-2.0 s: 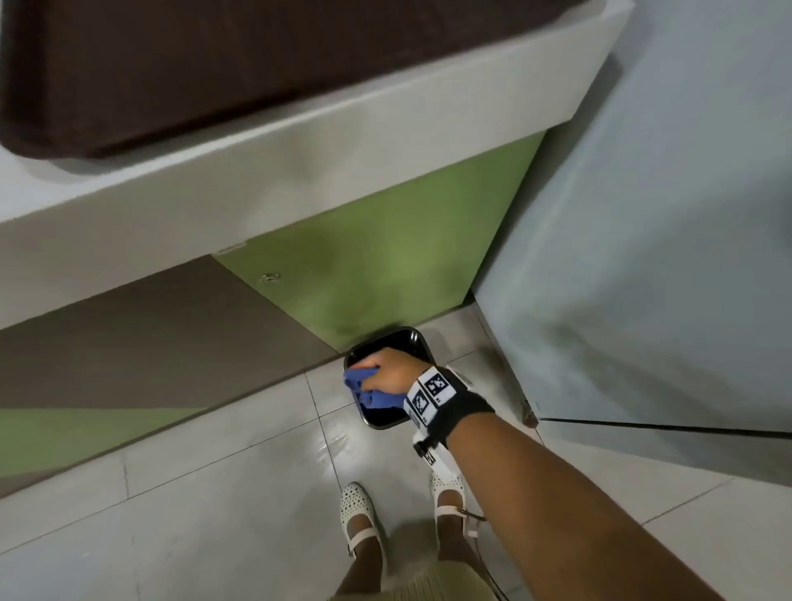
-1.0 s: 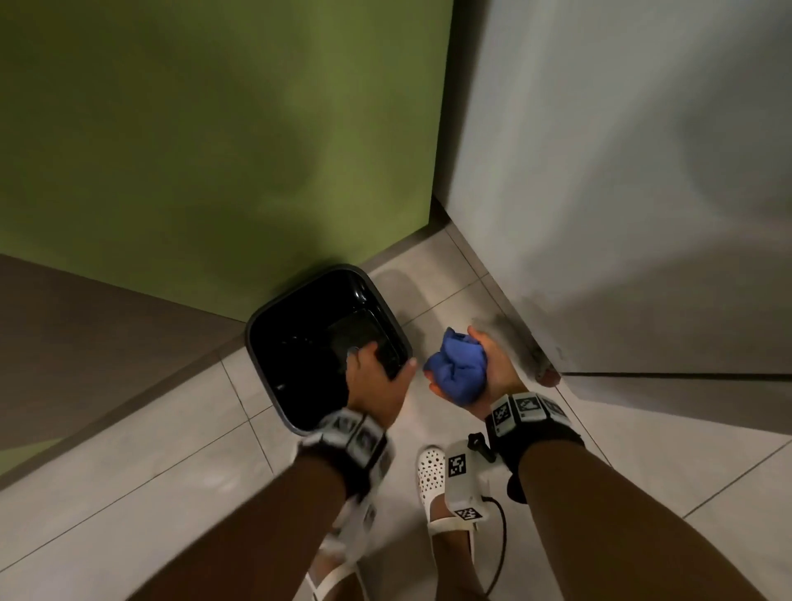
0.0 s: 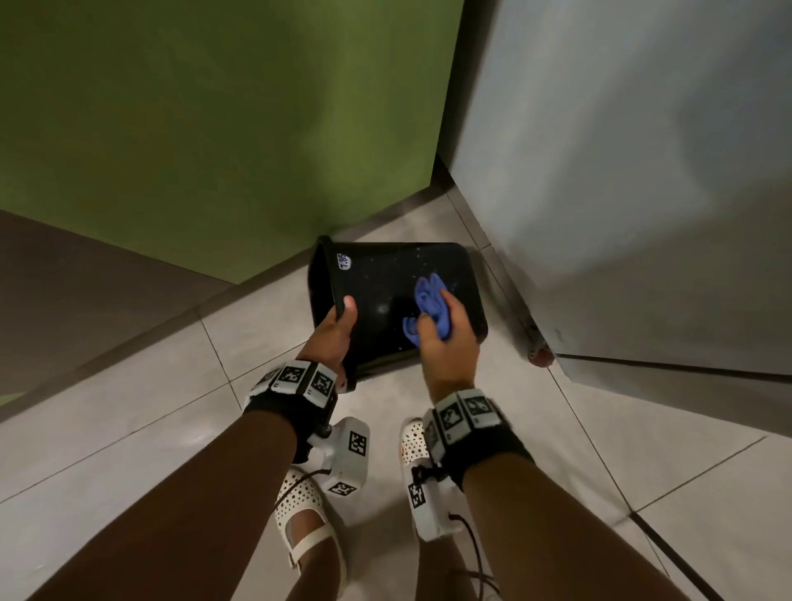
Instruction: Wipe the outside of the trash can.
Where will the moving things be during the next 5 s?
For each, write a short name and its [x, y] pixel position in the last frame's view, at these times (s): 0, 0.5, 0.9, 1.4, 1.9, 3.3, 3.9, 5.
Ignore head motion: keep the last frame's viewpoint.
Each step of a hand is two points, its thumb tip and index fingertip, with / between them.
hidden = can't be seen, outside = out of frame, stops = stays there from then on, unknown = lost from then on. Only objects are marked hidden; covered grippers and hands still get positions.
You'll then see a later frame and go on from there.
black trash can: [396, 307] [386, 325] [385, 326] [383, 328] [385, 326] [381, 329] [378, 330] [376, 319]
blue cloth: [428, 310] [347, 345] [360, 343] [449, 315] [355, 336] [346, 307] [428, 304] [341, 316]
left hand: [360, 288]/[368, 297] [311, 318]/[350, 338] [309, 321]/[339, 344] [307, 318]/[343, 350] [317, 323]/[334, 343] [315, 322]/[342, 353] [316, 323]/[343, 349] [296, 288]/[335, 299]
right hand: [422, 312]/[435, 289] [320, 374]/[334, 339] [339, 369]/[348, 335] [428, 329]/[448, 297] [330, 364]/[338, 333] [313, 332]/[326, 302] [406, 316]/[429, 285] [322, 345]/[321, 307]

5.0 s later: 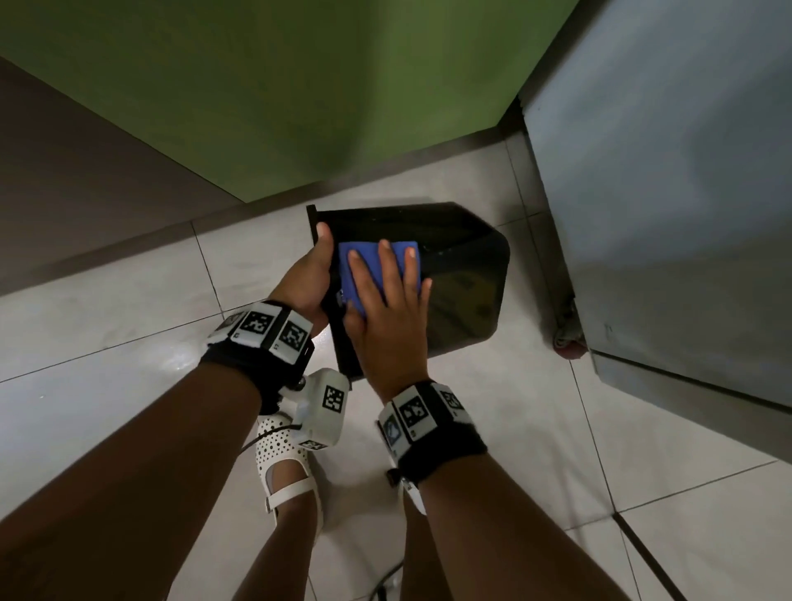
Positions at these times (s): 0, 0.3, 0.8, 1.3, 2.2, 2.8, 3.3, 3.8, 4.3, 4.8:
black trash can: [417, 283] [404, 291] [404, 292] [402, 293] [400, 275] stops
blue cloth: [379, 271] [476, 263] [431, 282] [456, 295] [359, 307] [468, 291] [369, 306] [471, 287] [395, 286] [453, 290]
left hand: [329, 226]/[372, 249] [322, 239]/[358, 254] [320, 255]/[345, 274] [332, 289]/[355, 300] [314, 260]/[340, 277] [311, 260]/[338, 284] [314, 262]/[345, 291] [318, 263]/[346, 281] [328, 276]/[344, 284] [319, 272]/[334, 270]
right hand: [352, 303]/[356, 256] [460, 272]/[476, 240] [396, 297]/[414, 259] [432, 306]/[448, 273] [320, 345]/[335, 296] [446, 294]/[483, 270] [337, 331]/[350, 290] [457, 290]/[489, 263] [369, 304]/[381, 266] [422, 302]/[453, 271]

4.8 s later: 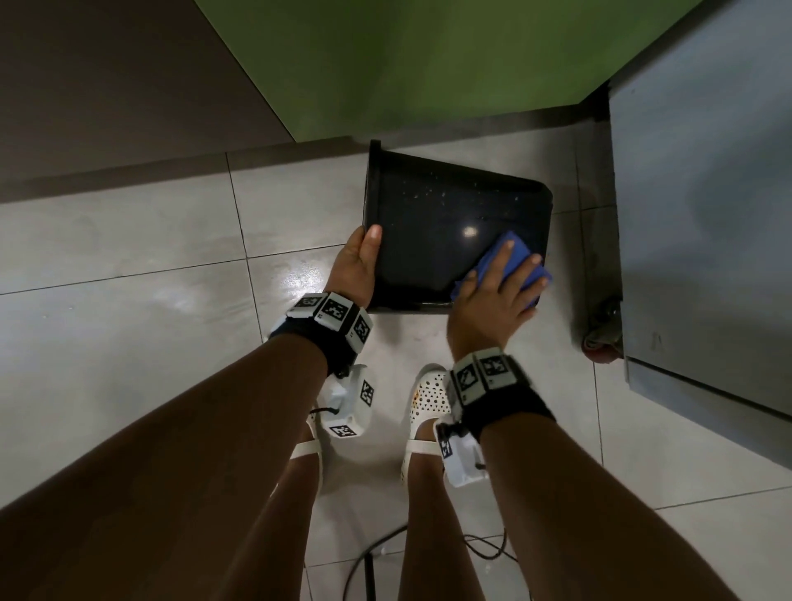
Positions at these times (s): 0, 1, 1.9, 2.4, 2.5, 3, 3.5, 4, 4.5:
black trash can: [455, 235] [453, 228] [443, 244] [436, 268] [434, 268] [428, 240] [433, 217] [432, 226] [432, 227]
blue cloth: [506, 265] [414, 244] [521, 223] [497, 272] [465, 268] [512, 220] [407, 261] [503, 254] [438, 235]
left hand: [371, 221]/[383, 222] [371, 224]/[387, 233] [329, 139]/[375, 188] [358, 179]/[366, 210] [355, 186]/[367, 213] [356, 200]/[371, 213] [343, 217]/[369, 266] [348, 231]/[361, 279] [347, 236]/[362, 298]
right hand: [470, 272]/[509, 245] [379, 272]/[394, 234] [501, 234]/[532, 200] [464, 284]/[494, 251] [420, 289]/[447, 250] [485, 228]/[511, 196] [363, 285]/[383, 249] [484, 260]/[509, 230] [409, 249]/[423, 215]

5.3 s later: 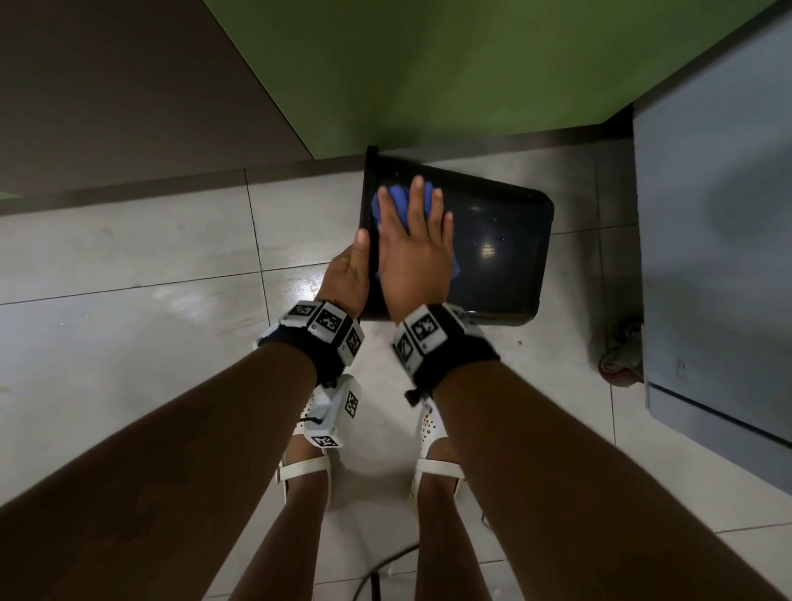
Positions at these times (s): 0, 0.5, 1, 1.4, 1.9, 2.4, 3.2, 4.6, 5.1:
black trash can: [455, 244] [459, 241] [458, 238] [460, 240] [455, 244] [455, 244] [470, 263] [452, 222] [451, 219]
blue cloth: [407, 213] [404, 243] [551, 239] [421, 253] [410, 207] [528, 250] [511, 272] [488, 249] [502, 226]
left hand: [361, 226]/[389, 245] [364, 221]/[391, 242] [360, 218]/[380, 243] [364, 219]/[390, 251] [362, 227]/[384, 258] [361, 225]/[388, 259] [383, 203]/[413, 218] [367, 206]/[385, 230] [372, 209]/[392, 234]
right hand: [374, 228]/[382, 195] [368, 276]/[386, 233] [537, 232]/[567, 214] [385, 274]/[403, 240] [378, 229]/[384, 188] [500, 254]/[538, 228] [482, 278]/[506, 248] [474, 252]/[482, 228] [496, 237]/[499, 202]

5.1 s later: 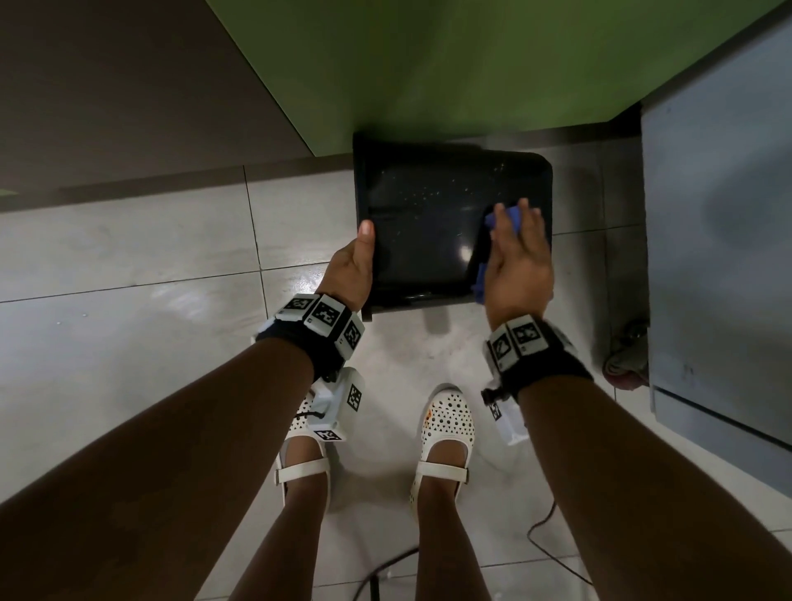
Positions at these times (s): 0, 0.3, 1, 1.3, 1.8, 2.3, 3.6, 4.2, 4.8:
black trash can: [452, 226] [452, 226] [452, 223] [451, 225] [456, 232] [454, 232] [448, 274] [464, 251] [458, 232]
blue cloth: [504, 233] [484, 229] [408, 247] [493, 192] [390, 217] [384, 205] [490, 262] [511, 233] [478, 246]
left hand: [370, 215]/[391, 240] [371, 219]/[392, 239] [369, 218]/[392, 240] [365, 219]/[385, 242] [367, 226]/[390, 251] [363, 228]/[387, 264] [356, 201]/[383, 227] [382, 213]/[397, 224] [374, 215]/[388, 249]
right hand: [497, 244]/[501, 208] [475, 221]/[496, 194] [403, 269]/[395, 240] [485, 191]/[488, 167] [389, 253]/[387, 211] [373, 236]/[377, 196] [472, 272]/[494, 240] [506, 235]/[506, 211] [461, 261]/[467, 234]

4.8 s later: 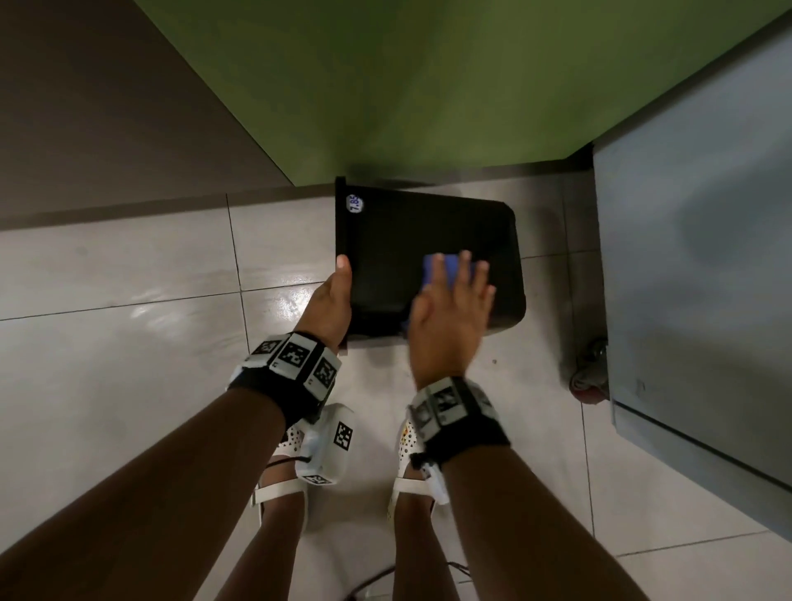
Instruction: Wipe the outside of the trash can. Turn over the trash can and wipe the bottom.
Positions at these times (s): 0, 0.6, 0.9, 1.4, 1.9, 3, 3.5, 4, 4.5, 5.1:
black trash can: [427, 260] [413, 274] [407, 273] [407, 272] [408, 271] [411, 260] [402, 283] [397, 289] stops
blue cloth: [445, 273] [487, 283] [432, 270] [424, 280] [383, 282] [522, 344] [497, 361] [488, 370] [368, 237] [362, 234]
left hand: [348, 247]/[364, 274] [330, 281]/[356, 316] [329, 280]/[354, 318] [328, 282]/[354, 317] [331, 286]/[357, 308] unknown
right hand: [430, 287]/[437, 262] [491, 275]/[514, 254] [400, 283]/[418, 252] [417, 302]/[414, 266] [375, 304]/[376, 266] [536, 312]/[520, 315] [482, 295]/[467, 318] [476, 311]/[467, 314] [337, 238]/[356, 185] [342, 249]/[332, 201]

